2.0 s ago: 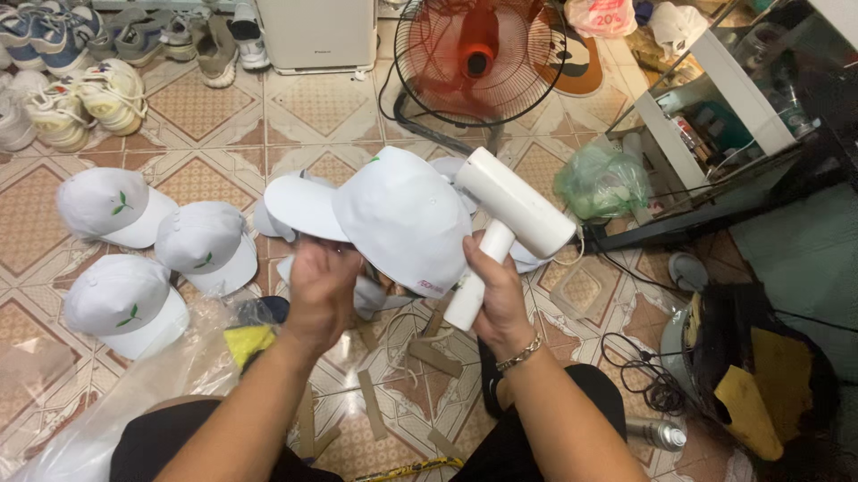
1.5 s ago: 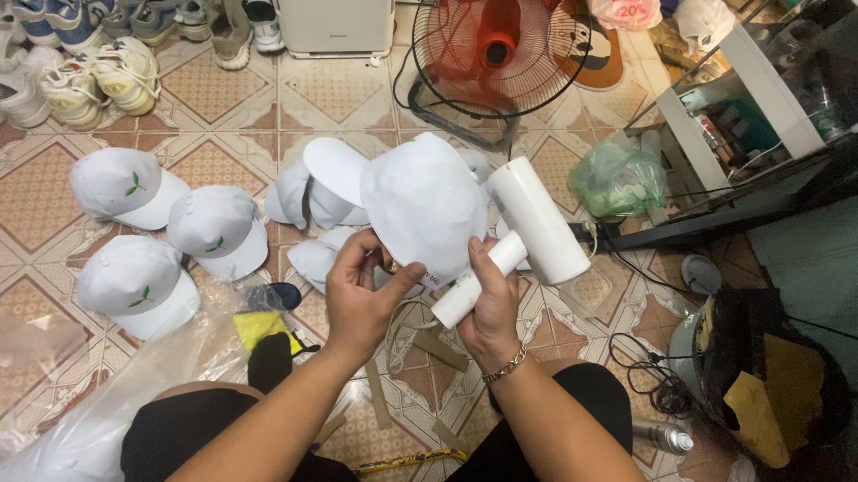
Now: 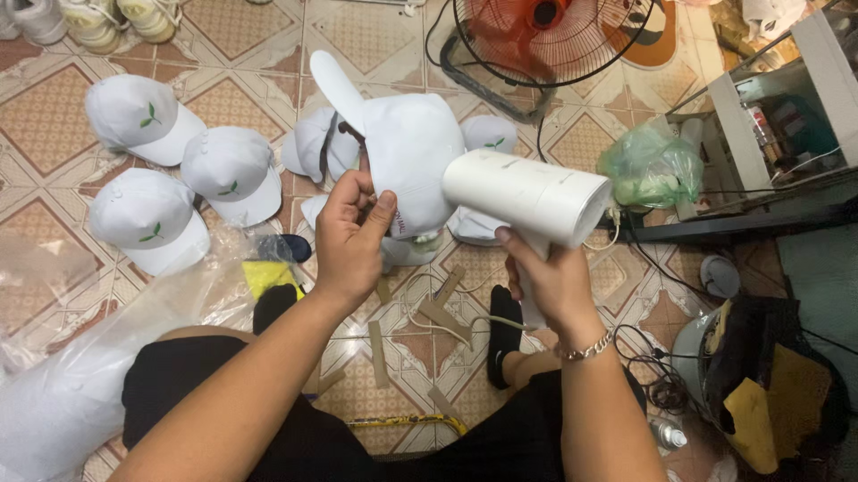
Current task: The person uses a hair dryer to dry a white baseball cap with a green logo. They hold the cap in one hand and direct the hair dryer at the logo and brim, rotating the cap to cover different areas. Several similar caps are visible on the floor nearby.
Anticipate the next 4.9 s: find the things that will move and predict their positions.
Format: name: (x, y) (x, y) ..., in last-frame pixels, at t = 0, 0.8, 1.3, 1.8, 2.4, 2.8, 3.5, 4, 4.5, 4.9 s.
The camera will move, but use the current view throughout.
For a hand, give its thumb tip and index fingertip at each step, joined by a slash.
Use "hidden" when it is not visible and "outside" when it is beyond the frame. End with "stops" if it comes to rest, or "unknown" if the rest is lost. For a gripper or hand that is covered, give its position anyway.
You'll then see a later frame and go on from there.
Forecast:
white baseball cap with green sprout logo: (402, 158) (409, 167) (410, 159) (414, 165) (413, 164) (415, 168) (419, 167) (421, 172) (420, 188) (414, 184)
white handheld hair dryer: (527, 206) (525, 212) (514, 220) (530, 207) (508, 221) (514, 219) (515, 219) (509, 228) (507, 226) (517, 216)
left hand: (393, 195)/(390, 199) (400, 203)/(397, 206) (404, 205)/(401, 209) (409, 212)/(405, 217) (410, 216)/(403, 220) (413, 220)/(406, 223) (411, 219)/(402, 224) (412, 220)/(406, 224) (398, 208)/(398, 215) (391, 207)/(392, 212)
right hand: (497, 244)/(504, 244) (494, 250)/(504, 245) (493, 254)/(502, 243) (497, 247)/(505, 242) (489, 259)/(495, 248) (491, 261)/(497, 252) (493, 258)/(496, 243) (492, 266)/(496, 226) (497, 260)/(507, 226) (495, 261)/(501, 248)

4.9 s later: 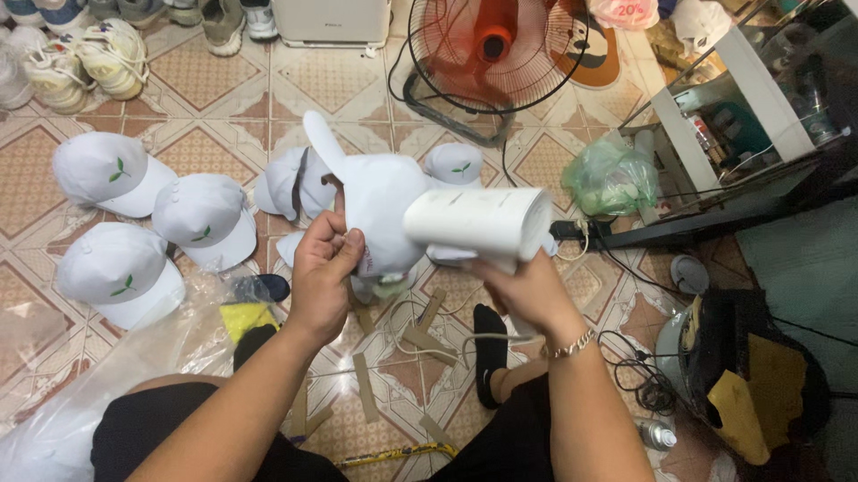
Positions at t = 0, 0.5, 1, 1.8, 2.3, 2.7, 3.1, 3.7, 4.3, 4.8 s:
white baseball cap with green sprout logo: (378, 208) (372, 202) (371, 198) (370, 198) (377, 199) (381, 202) (381, 206) (384, 209) (418, 243) (422, 231)
white handheld hair dryer: (480, 229) (476, 231) (476, 233) (496, 225) (476, 248) (495, 227) (486, 228) (484, 229) (547, 200) (534, 213)
left hand: (358, 232)/(359, 236) (345, 224)/(348, 233) (339, 223)/(342, 231) (320, 219)/(326, 222) (344, 224)/(351, 234) (361, 234)/(360, 243) (367, 237)/(363, 247) (356, 228)/(357, 238) (321, 207)/(359, 201) (368, 244)/(386, 226)
right hand: (463, 273)/(469, 260) (466, 269)/(473, 257) (465, 271)/(472, 266) (477, 268)/(486, 266) (462, 285)/(465, 256) (473, 268)/(479, 255) (466, 266)/(471, 245) (470, 272)/(478, 245) (506, 223)/(501, 219) (489, 231)/(472, 223)

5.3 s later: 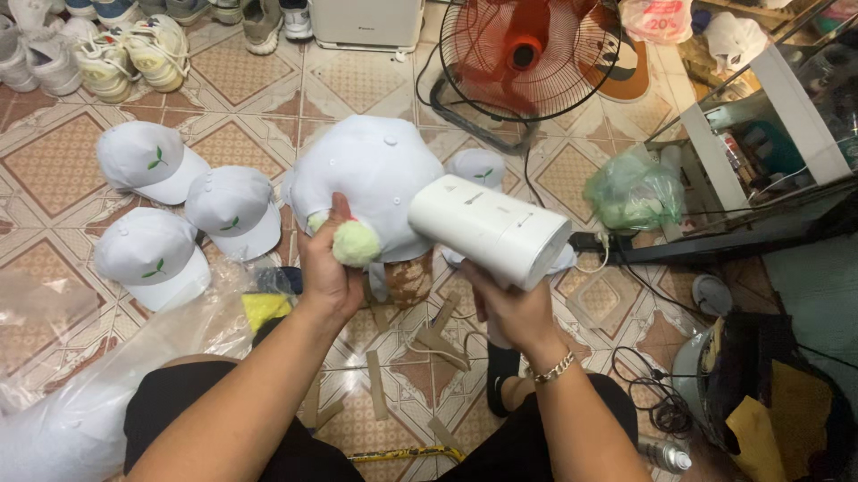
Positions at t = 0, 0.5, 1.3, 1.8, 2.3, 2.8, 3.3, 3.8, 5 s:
left hand: (337, 199)/(348, 194) (366, 211)/(341, 182) (369, 214)/(341, 187) (365, 213)/(336, 184) (357, 208)/(336, 183) (341, 208)/(347, 196) (349, 217)/(353, 202) (333, 206)/(346, 202) (310, 204)/(334, 197)

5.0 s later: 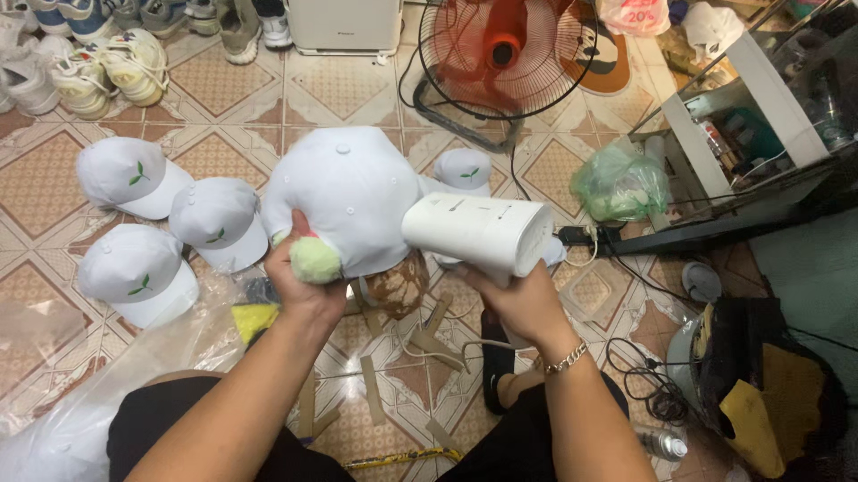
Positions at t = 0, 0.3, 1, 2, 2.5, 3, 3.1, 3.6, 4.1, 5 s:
white baseball cap with green sprout logo: (342, 199) (334, 196) (337, 194) (374, 254) (429, 208) (401, 210) (381, 203) (370, 203) (380, 209) (381, 213)
white handheld hair dryer: (477, 236) (469, 243) (458, 248) (514, 226) (557, 242) (514, 253) (505, 249) (484, 231) (486, 223) (480, 222)
left hand: (291, 214)/(317, 205) (277, 213)/(309, 197) (291, 219)/(315, 218) (313, 189)/(368, 203) (322, 214)/(389, 217) (383, 267)/(380, 215) (371, 263)/(366, 210) (375, 268)/(372, 231) (388, 278)/(392, 241) (390, 282)/(399, 250)
right hand: (456, 285)/(460, 258) (451, 289)/(457, 255) (437, 298)/(436, 268) (483, 280)/(486, 273) (514, 262)/(520, 261) (459, 274)/(472, 271) (451, 273)/(460, 270) (474, 267)/(476, 261) (475, 261)/(473, 260) (468, 264)/(465, 258)

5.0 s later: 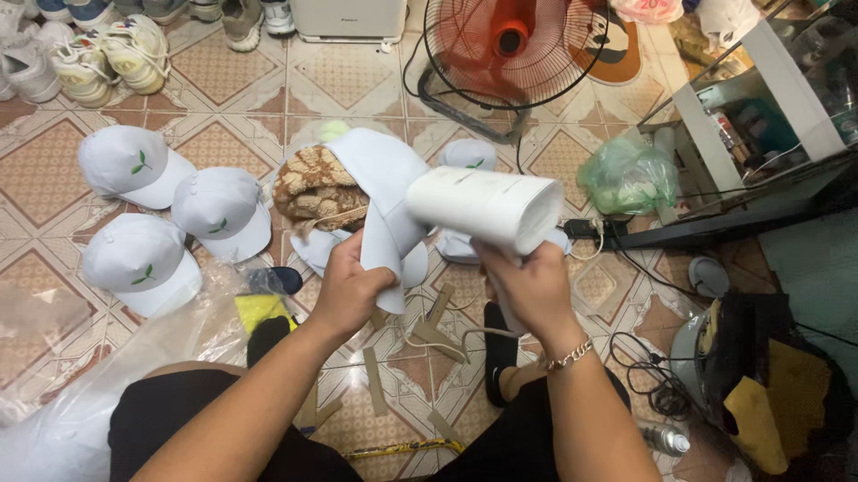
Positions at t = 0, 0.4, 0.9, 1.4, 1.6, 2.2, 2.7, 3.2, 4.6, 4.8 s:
white baseball cap with green sprout logo: (383, 204) (389, 201) (377, 193) (381, 198) (378, 193) (383, 198) (391, 201) (398, 202) (405, 188) (402, 203)
white handheld hair dryer: (485, 214) (502, 210) (468, 235) (501, 211) (472, 238) (501, 215) (562, 197) (514, 217) (469, 242) (521, 202)
left hand: (392, 274)/(402, 242) (391, 277)/(399, 251) (388, 273)/(395, 249) (382, 274)/(390, 244) (381, 271)/(391, 241) (378, 272)/(389, 238) (371, 263)/(381, 219) (382, 279)/(401, 239) (375, 282)/(404, 249) (385, 274)/(401, 245)
right hand: (472, 257)/(469, 251) (484, 251)/(484, 247) (481, 262)/(481, 249) (483, 256)/(482, 249) (485, 263)/(487, 245) (489, 251)/(489, 244) (547, 225)/(542, 221) (503, 255)/(505, 244) (480, 272)/(481, 261) (506, 237)/(508, 241)

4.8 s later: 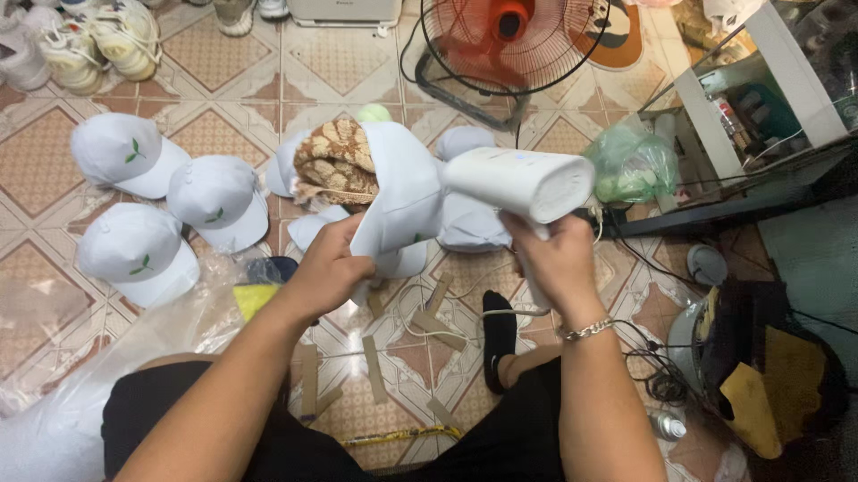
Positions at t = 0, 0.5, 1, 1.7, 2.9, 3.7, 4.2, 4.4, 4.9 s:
white baseball cap with green sprout logo: (398, 191) (384, 198) (393, 196) (379, 208) (359, 186) (350, 180) (403, 215) (410, 199) (393, 193)
white handheld hair dryer: (520, 189) (488, 205) (515, 189) (462, 224) (475, 210) (465, 219) (565, 198) (558, 203) (540, 197)
left hand: (381, 265)/(398, 235) (373, 266)/(392, 221) (373, 272)/(391, 225) (375, 271)/(392, 217) (309, 235)/(334, 185) (290, 232)/(322, 183) (286, 216)/(353, 179) (280, 234)/(379, 196) (322, 255)/(366, 195)
right hand: (504, 225)/(507, 229) (488, 238)/(487, 233) (505, 223)/(499, 219) (474, 261)/(473, 242) (457, 246)/(456, 239) (455, 237)/(451, 239) (529, 206)/(511, 205) (506, 204)/(503, 191) (498, 216)/(507, 199)

